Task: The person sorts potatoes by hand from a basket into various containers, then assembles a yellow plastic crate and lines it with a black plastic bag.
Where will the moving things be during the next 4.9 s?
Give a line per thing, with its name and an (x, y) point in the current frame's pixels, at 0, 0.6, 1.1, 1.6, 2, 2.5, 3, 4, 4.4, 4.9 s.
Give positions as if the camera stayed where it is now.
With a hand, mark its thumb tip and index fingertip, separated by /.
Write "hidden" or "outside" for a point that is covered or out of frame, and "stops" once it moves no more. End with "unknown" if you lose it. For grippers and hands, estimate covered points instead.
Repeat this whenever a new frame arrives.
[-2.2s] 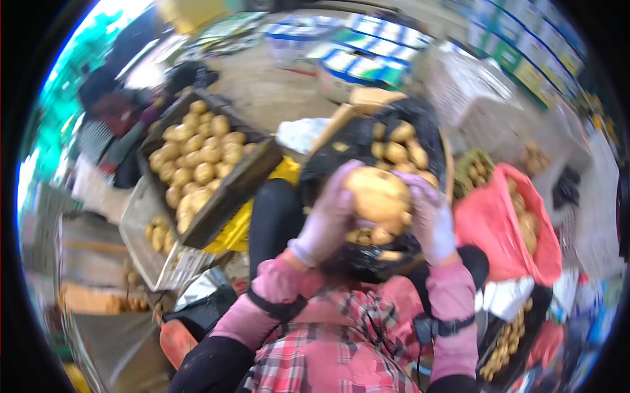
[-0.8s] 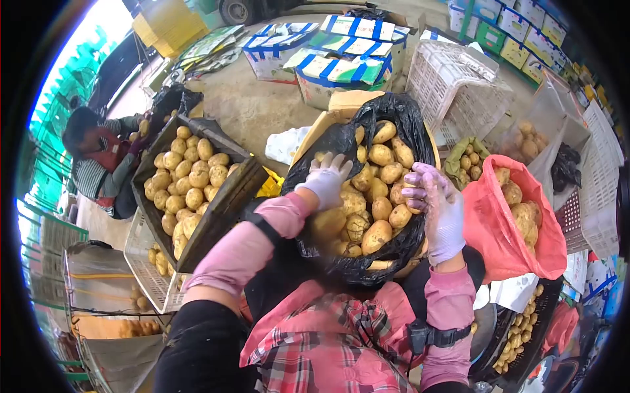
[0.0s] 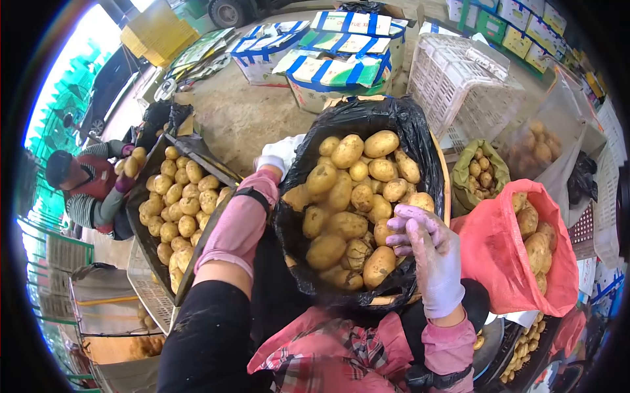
large oval potato: (321, 179) (336, 184) (361, 343) (374, 316) (370, 286) (255, 260) (203, 191) (210, 189) stops
oblong speckled potato: (348, 150) (348, 150) (348, 150) (348, 150) (348, 150) (348, 150) (348, 150) (350, 145) (367, 155) (382, 218)
left hand: (297, 150)/(295, 147) (341, 190)/(334, 161) (371, 242)/(368, 205) (348, 241)/(364, 212) (367, 245)/(358, 200) (288, 247)/(263, 212) (196, 177)/(199, 182) (359, 161)/(349, 132) (377, 148)/(369, 143) (364, 239)/(358, 195)
right hand: (413, 220)/(401, 210) (414, 221)/(407, 210) (379, 267)/(392, 210) (369, 275)/(397, 213) (371, 273)/(396, 216) (406, 235)/(401, 216) (388, 232)/(386, 219) (417, 240)/(411, 226) (414, 231)/(417, 209) (380, 270)/(417, 209)

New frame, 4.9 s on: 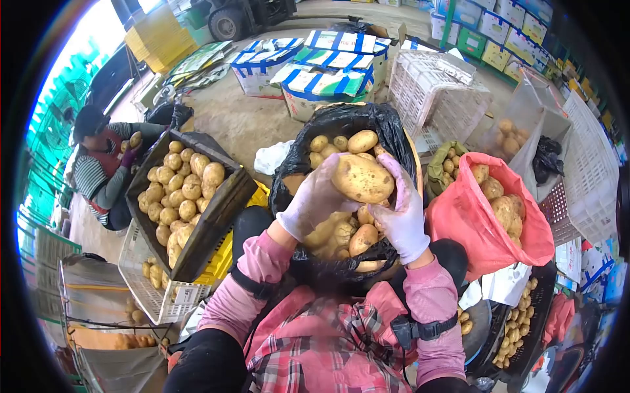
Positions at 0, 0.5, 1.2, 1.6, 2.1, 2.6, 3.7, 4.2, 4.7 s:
oblong speckled potato: (362, 179) (361, 180) (361, 189) (365, 212) (198, 182) (196, 224) hidden hidden hidden
large long potato: hidden hidden hidden hidden (329, 212) (329, 212) (336, 198) (362, 160) (367, 181)
left hand: (349, 187)/(343, 162) (366, 192)/(336, 157) (359, 211)/(344, 175) (374, 237)/(361, 188) (207, 190)/(191, 177) (214, 195)/(205, 193) (344, 184)/(335, 188) (362, 172)/(365, 155) (350, 189)/(346, 163)
right hand: (363, 205)/(386, 156) (377, 183)/(382, 161) (353, 196)/(380, 158) (370, 186)/(368, 185) (371, 188)/(367, 193) (374, 185)/(369, 187) (395, 171)/(385, 174) (376, 182)/(389, 161) (364, 210)/(382, 161)

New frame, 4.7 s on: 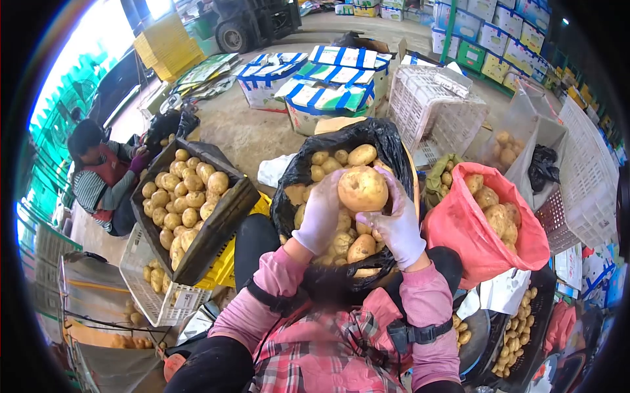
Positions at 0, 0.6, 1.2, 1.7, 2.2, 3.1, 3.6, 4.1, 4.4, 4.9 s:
large long potato: (362, 189) (371, 195) (360, 230) (192, 202) hidden hidden hidden (195, 213) stops
round yellow potato: hidden hidden hidden hidden hidden (356, 164) (353, 194) (346, 201) (342, 211) (149, 240)
left hand: (347, 197)/(343, 172) (363, 212)/(358, 171) (354, 240)/(352, 202) (192, 208)/(183, 192) (266, 174)/(263, 159) (347, 163)/(357, 149) (344, 201)/(349, 181) (348, 206)/(349, 186) (325, 211)/(330, 196) (152, 237)/(143, 236)
right hand: (358, 215)/(376, 170) (358, 207)/(394, 165) (397, 184)/(385, 198) (375, 188)/(369, 193) (394, 179)/(387, 181) (384, 184)/(389, 171) (354, 216)/(368, 173) (362, 198)/(358, 186) (367, 195)/(365, 187) (375, 192)/(374, 186)

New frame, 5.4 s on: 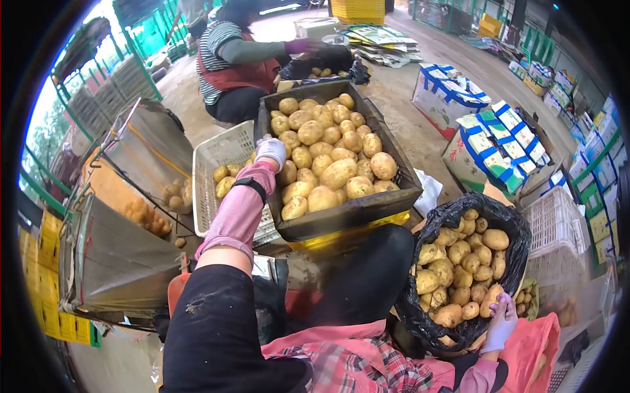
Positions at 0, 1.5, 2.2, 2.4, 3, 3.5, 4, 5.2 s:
orange-tinted oblong potato: (491, 300) (491, 300) (491, 300) (491, 300) (491, 300) (480, 270) (445, 204) (301, 198)
left hand: (279, 153)/(276, 147) (267, 209)/(278, 207) (279, 197)/(278, 202) (269, 199)/(269, 202) (255, 225)/(251, 210) (265, 215)/(268, 220) (308, 193)/(319, 190) (288, 197)/(298, 187)
right hand: (504, 298)/(502, 294) (497, 252)/(500, 233) (423, 178)/(415, 191) (420, 188)/(415, 188) (448, 210)/(448, 205) (483, 250)/(485, 249) (454, 221)/(464, 190) (313, 200)/(315, 182)

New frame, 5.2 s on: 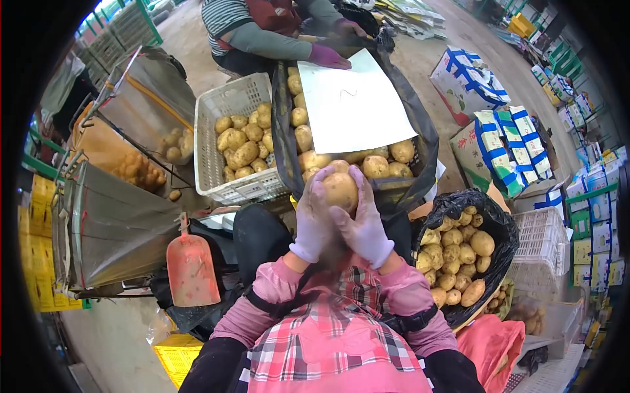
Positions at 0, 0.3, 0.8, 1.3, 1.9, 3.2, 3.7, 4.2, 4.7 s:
orange-tinted oblong potato: (339, 192) (372, 165) (395, 160) (383, 171) (383, 171) hidden hidden hidden hidden
black liner bag: (349, 133) (349, 133) (358, 125) (361, 121) (366, 119) (361, 115) (348, 102) (344, 108) (339, 99)
left hand: (322, 185)/(329, 171) (365, 157)/(363, 148) (406, 167)/(402, 151) (366, 177)/(364, 175) (376, 199)/(375, 195) (401, 209)/(402, 184) (390, 173)/(386, 163) (350, 118)/(354, 114) (309, 77)/(287, 73)
right hand: (349, 194)/(350, 173) (402, 163)/(410, 152) (437, 182)/(443, 178) (444, 173)/(449, 162) (390, 197)/(399, 189) (397, 203)/(408, 209) (375, 184)/(386, 192) outside/(371, 10) (310, 8)/(314, 23)

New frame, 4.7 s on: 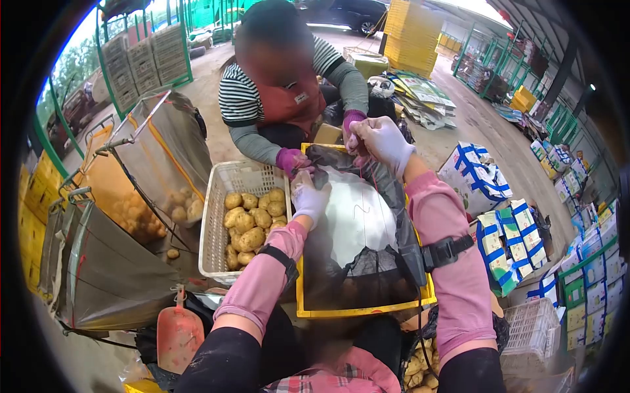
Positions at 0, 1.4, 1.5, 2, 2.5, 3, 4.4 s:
left hand: (330, 188)/(308, 177) outside outside outside outside outside unknown
right hand: (349, 122)/(349, 140) (304, 259)/(308, 240) (317, 254)/(315, 243) (332, 262)/(332, 251) (218, 368)/(201, 353) outside unknown

